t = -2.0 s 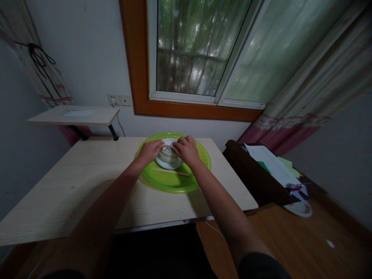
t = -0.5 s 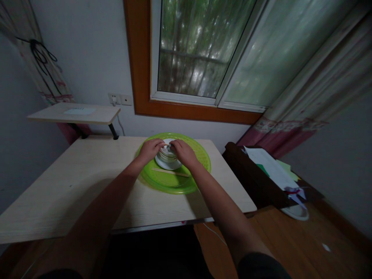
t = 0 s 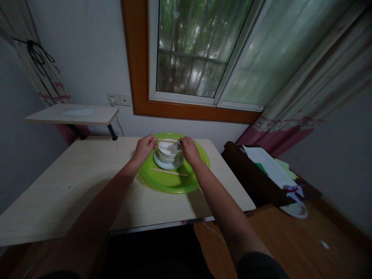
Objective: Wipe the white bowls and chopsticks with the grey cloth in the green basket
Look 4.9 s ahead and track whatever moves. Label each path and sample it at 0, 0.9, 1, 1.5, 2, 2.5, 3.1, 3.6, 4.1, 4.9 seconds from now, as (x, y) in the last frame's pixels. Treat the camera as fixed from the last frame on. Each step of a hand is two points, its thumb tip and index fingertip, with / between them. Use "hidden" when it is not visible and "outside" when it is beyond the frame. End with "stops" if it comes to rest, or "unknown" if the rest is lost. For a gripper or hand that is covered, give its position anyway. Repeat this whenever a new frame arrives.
grey cloth: (178, 145) (187, 142) (191, 143) (194, 141) (169, 147) stops
pair of wooden chopsticks: (171, 141) (170, 138) (166, 134) (175, 151) (175, 150) (177, 152) (175, 148) (180, 153) (175, 147) (176, 149)
left hand: (156, 140)/(157, 142) (152, 138)/(153, 141) (149, 137)/(151, 140) (161, 146)/(162, 149) (160, 145)/(161, 148) (164, 148)/(164, 151) (162, 143)/(164, 144) (165, 149)/(166, 150) (161, 144)/(162, 146) (164, 147)/(164, 149)
right hand: (179, 144)/(177, 142) (190, 140)/(187, 138) (194, 140)/(192, 137) (197, 135)/(198, 135) (172, 148)/(172, 150) (169, 153)/(169, 150) (173, 149)/(172, 147) (170, 152)/(169, 149) stops

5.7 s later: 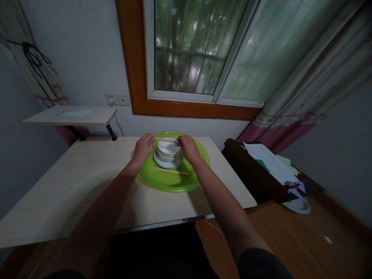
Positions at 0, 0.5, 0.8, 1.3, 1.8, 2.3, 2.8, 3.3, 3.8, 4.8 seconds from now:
grey cloth: (177, 143) (169, 148) (179, 141) (193, 136) (182, 141) (185, 137) (183, 139) (175, 143) (175, 144) (179, 140)
pair of wooden chopsticks: (170, 140) (176, 146) (172, 141) (173, 144) (172, 143) (171, 141) (171, 143) (171, 142) (169, 139) (164, 133)
left hand: (154, 139)/(156, 142) (163, 147)/(164, 150) (157, 141)/(158, 143) (158, 142)/(159, 144) (157, 142)/(159, 145) (156, 142)/(157, 144) (157, 142)/(158, 145) (156, 142)/(158, 145) (154, 139)/(156, 143) (149, 137)/(152, 139)
right hand: (179, 143)/(176, 142) (170, 148)/(167, 147) (181, 142)/(178, 140) (193, 134)/(196, 133) (182, 139)/(183, 138) (191, 134)/(194, 135) (185, 137)/(186, 135) (180, 141)/(182, 139) (181, 139)/(180, 139) (190, 136)/(188, 135)

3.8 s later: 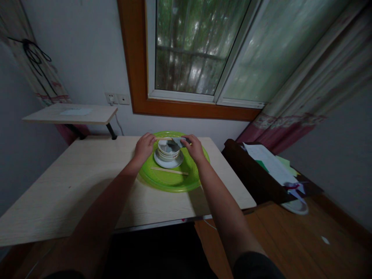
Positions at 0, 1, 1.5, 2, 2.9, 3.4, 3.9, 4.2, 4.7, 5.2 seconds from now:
grey cloth: (175, 144) (180, 140) (183, 141) (187, 141) (176, 146) (178, 143) (181, 141) (176, 145) (176, 153) (172, 154)
pair of wooden chopsticks: (169, 139) (164, 132) (172, 135) (168, 133) (171, 143) (169, 139) (175, 146) (173, 144) (173, 144) (176, 146)
left hand: (155, 139)/(156, 142) (149, 136)/(152, 139) (155, 140)/(156, 143) (154, 139)/(155, 142) (158, 142)/(160, 144) (155, 139)/(156, 142) (160, 144)/(162, 146) (160, 143)/(161, 145) (161, 143)/(162, 145) (162, 145)/(165, 147)
right hand: (181, 139)/(181, 139) (191, 136)/(189, 135) (194, 134)/(193, 136) (202, 132)/(200, 135) (181, 141)/(179, 143) (184, 145)/(184, 137) (193, 133)/(192, 135) (183, 140)/(180, 141) (175, 145)/(174, 143) (170, 147)/(170, 146)

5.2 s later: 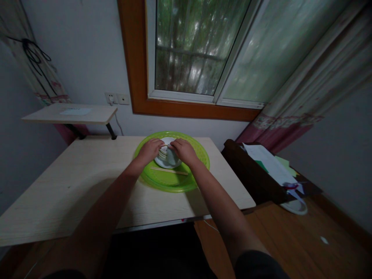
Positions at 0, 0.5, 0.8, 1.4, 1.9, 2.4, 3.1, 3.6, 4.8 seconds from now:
grey cloth: (171, 154) (179, 150) (176, 151) (180, 145) (186, 145) (194, 143) (172, 147) (172, 148) (169, 149)
pair of wooden chopsticks: (176, 146) (171, 140) (174, 145) (169, 138) (166, 134) (172, 142) (172, 144) (174, 144) (180, 147)
left hand: (162, 145)/(164, 147) (156, 140)/(158, 142) (161, 144)/(163, 145) (155, 139)/(157, 141) (150, 137)/(153, 140) (156, 141)/(158, 143) (159, 144)/(160, 146) (161, 145)/(162, 148) (165, 148)/(166, 149)
right hand: (170, 147)/(169, 146) (180, 142)/(179, 140) (174, 146)/(173, 143) (184, 140)/(182, 138) (192, 136)/(191, 137) (203, 134)/(202, 136) (173, 145)/(170, 146) (173, 147)/(172, 145) (171, 148)/(168, 147)

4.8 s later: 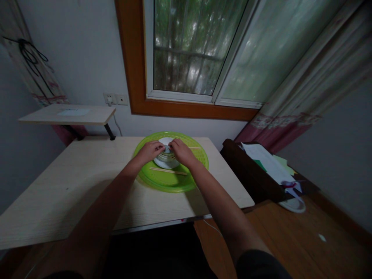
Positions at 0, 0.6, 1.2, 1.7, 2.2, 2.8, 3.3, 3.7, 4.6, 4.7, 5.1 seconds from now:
grey cloth: (168, 150) (174, 145) (168, 149) (170, 147) (171, 147) (177, 143) (193, 141) (189, 142) (186, 144) stops
pair of wooden chopsticks: (179, 147) (167, 141) (178, 148) (172, 145) (171, 145) (169, 143) (173, 154) (173, 169) (169, 170) stops
left hand: (164, 148)/(165, 149) (152, 139)/(153, 139) (162, 147)/(163, 149) (158, 142)/(158, 145) (157, 143)/(157, 145) (155, 142)/(156, 144) (162, 150)/(162, 152) (163, 168)/(164, 169) (151, 168)/(151, 167) (152, 168)/(152, 166) (154, 171)/(151, 166)
right hand: (170, 148)/(167, 147) (177, 144)/(175, 143) (171, 148)/(169, 147) (173, 146)/(171, 144) (174, 147)/(171, 145) (181, 143)/(177, 139) (198, 135)/(198, 133) (193, 137)/(192, 134) (189, 139)/(188, 137) stops

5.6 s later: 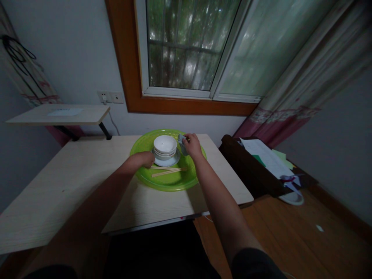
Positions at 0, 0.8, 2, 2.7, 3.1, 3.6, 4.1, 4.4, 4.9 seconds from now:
grey cloth: (183, 144) (178, 144) (180, 148) (177, 162) (175, 152) (170, 146) (171, 143) (177, 141) (169, 144)
pair of wooden chopsticks: (164, 168) (162, 144) (180, 135) (168, 155) (167, 161) (173, 153) (171, 151) stops
left hand: (147, 167)/(150, 167) (144, 135)/(143, 137) (166, 151)/(165, 153) (166, 137)/(164, 137) (162, 139)/(160, 141) (163, 138)/(161, 140) (159, 136)/(158, 138) (160, 137)/(158, 139) (163, 138)/(161, 139)
right hand: (184, 140)/(183, 138) (178, 136)/(176, 133) (185, 131)/(183, 136) (165, 150)/(171, 156) (173, 139)/(173, 142) (170, 143)/(170, 140) (169, 144)/(172, 139) (186, 132)/(185, 136) (172, 140)/(169, 143)

